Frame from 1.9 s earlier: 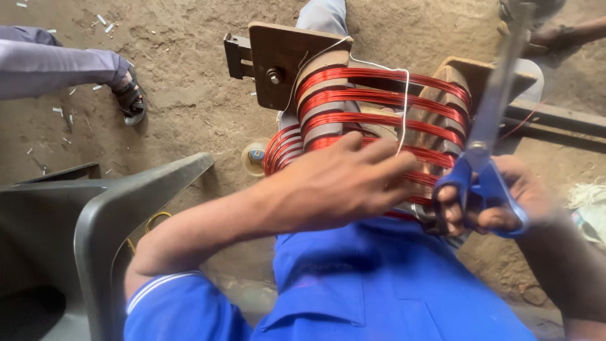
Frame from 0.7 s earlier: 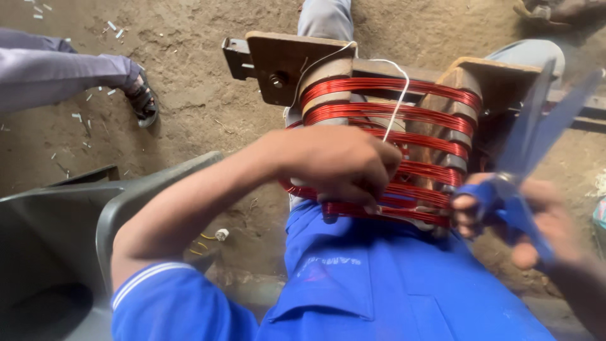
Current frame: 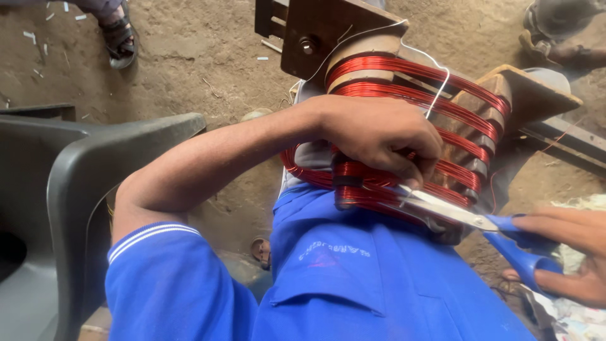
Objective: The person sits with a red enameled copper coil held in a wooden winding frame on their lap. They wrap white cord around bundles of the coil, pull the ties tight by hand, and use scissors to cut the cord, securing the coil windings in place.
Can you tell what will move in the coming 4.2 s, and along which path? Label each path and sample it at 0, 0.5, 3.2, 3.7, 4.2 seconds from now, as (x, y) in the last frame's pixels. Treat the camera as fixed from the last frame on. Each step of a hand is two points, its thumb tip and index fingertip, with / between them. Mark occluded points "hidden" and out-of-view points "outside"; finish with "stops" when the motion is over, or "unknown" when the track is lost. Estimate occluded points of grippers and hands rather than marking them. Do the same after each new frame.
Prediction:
blue-handled scissors: (485, 224) (529, 176) hidden hidden hidden
white cord: (440, 92) (522, 13) outside outside hidden
left hand: (411, 193)/(412, 184) (490, 129)/(493, 122) outside outside (327, 238)/(253, 198)
right hand: (514, 274)/(508, 223) (582, 233)/(556, 180) unknown

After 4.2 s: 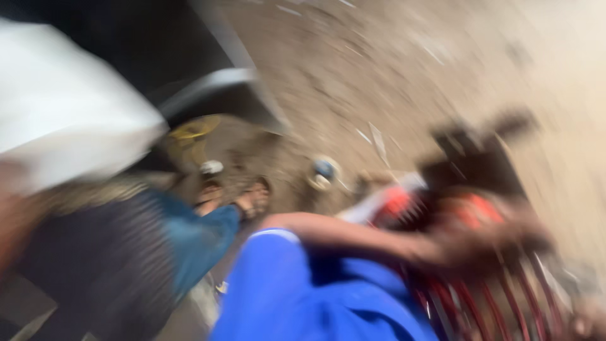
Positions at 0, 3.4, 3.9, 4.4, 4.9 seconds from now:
white cord: hidden (445, 194) (468, 206) (504, 290) (500, 293)
left hand: (565, 233)/outside (454, 298)/(467, 292) (426, 310)/(440, 306) (432, 324)/(452, 336) (425, 323)/(446, 330)

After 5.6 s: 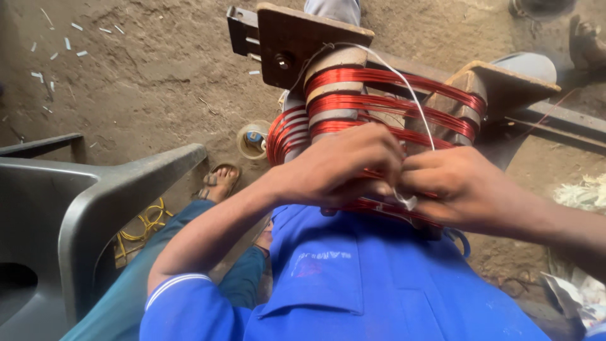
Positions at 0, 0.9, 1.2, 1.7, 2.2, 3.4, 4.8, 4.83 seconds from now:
white cord: (419, 109) (398, 134) (401, 132) (413, 160) (396, 179) (368, 163) (360, 186) (362, 188)
left hand: (389, 194)/(395, 173) (383, 188)/(384, 167) (393, 203)/(395, 186) (391, 155)/(392, 146) (378, 176)/(375, 168) (360, 222)/(358, 200) (363, 214)/(370, 184) (363, 213)/(369, 184)
right hand: (407, 205)/(387, 189) (405, 194)/(400, 182) (414, 194)/(405, 188) (429, 243)/(432, 232) (414, 258)/(426, 253) (395, 182)/(401, 176) (387, 240)/(390, 204) (383, 242)/(386, 206)

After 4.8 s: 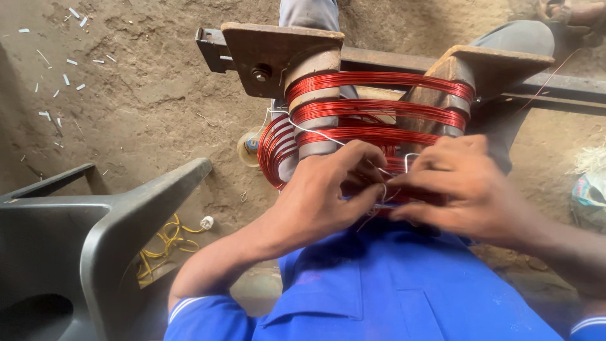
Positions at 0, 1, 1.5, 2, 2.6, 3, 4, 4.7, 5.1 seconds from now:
blue-handled scissors: (482, 205) (482, 205) (482, 205) (482, 205) (482, 205) (429, 229) (460, 206) (438, 195) (439, 193)
white cord: (373, 166) (372, 138) (367, 151) (372, 177) (372, 200) (378, 186) (400, 168) (402, 172) (405, 172)
left hand: (377, 191)/(380, 161) (382, 180)/(384, 160) (367, 187)/(382, 167) (345, 225)/(333, 215) (327, 219)/(317, 192) (344, 214)/(363, 203) (353, 174)/(352, 161) (381, 175)/(380, 160) (385, 172)/(385, 156)
right hand: (401, 218)/(399, 181) (398, 177)/(389, 157) (391, 179)/(392, 165) (411, 169)/(427, 166) (467, 231)/(477, 218) (423, 258)/(435, 242) (507, 234)/(499, 203) (493, 232)/(481, 196) (491, 240)/(483, 198)

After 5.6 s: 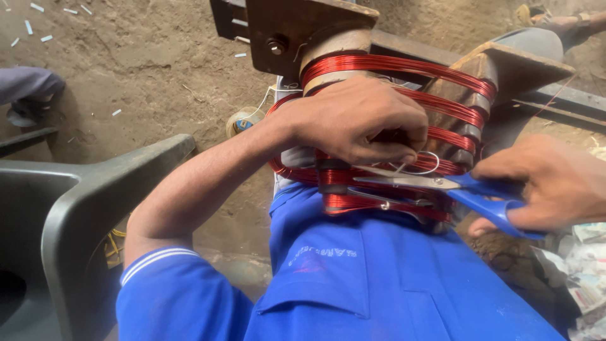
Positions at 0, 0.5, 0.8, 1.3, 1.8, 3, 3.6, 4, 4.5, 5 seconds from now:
blue-handled scissors: (447, 184) (510, 246) (434, 229) (451, 207) stops
white cord: (430, 167) (434, 156) (456, 153) (443, 146) (456, 121) (438, 63) (424, 68) (404, 80) (405, 89) (386, 80)
left hand: (405, 159)/(404, 147) (411, 114)/(401, 115) (458, 103)/(447, 98) (479, 99)/(474, 85) (410, 40)/outside (245, 23)/outside (384, 147)/(408, 131) (389, 130)/(412, 110) (393, 127)/(430, 104) (384, 153)/(411, 133)
right hand: (481, 234)/(472, 192) (505, 283)/(495, 257) (452, 258)/(443, 231) (460, 116)/(466, 82) (528, 114)/(518, 112) (464, 97)/(464, 88) (415, 124)/(408, 138) (425, 142)/(417, 121) (417, 144)/(401, 128) (412, 125)/(408, 132)

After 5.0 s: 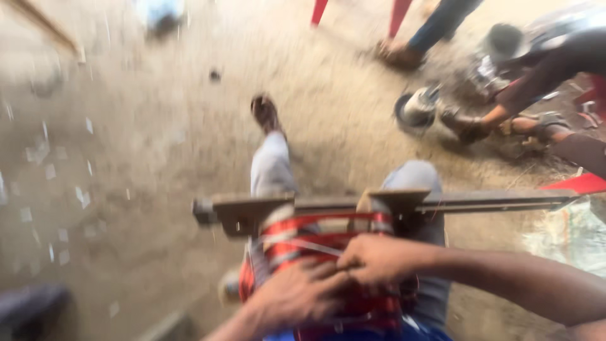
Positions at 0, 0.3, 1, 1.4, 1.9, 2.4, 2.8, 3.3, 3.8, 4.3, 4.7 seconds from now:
white cord: (317, 247) (311, 247) (310, 242) (307, 249) (312, 246) (318, 242) (334, 259) (345, 277) (334, 267) (349, 270) (351, 276)
left hand: (336, 310)/(350, 285) (325, 293)/(333, 273) (309, 258)/(301, 254) (302, 253)/(302, 249) (306, 268)/(306, 262) (333, 286)/(319, 264) (311, 248)/(305, 251) (327, 268)/(327, 264) (330, 242)/(328, 241) (337, 259)/(335, 255) (329, 252)/(333, 253)
right hand: (350, 277)/(351, 283) (355, 273)/(328, 282) (329, 285)/(327, 281) (333, 274)/(336, 269) (331, 281)/(320, 259) (338, 269)/(339, 265) (360, 300)/(365, 293) (366, 294)/(370, 304) (366, 319)/(375, 313) (369, 315)/(372, 294) (391, 309)/(389, 294)

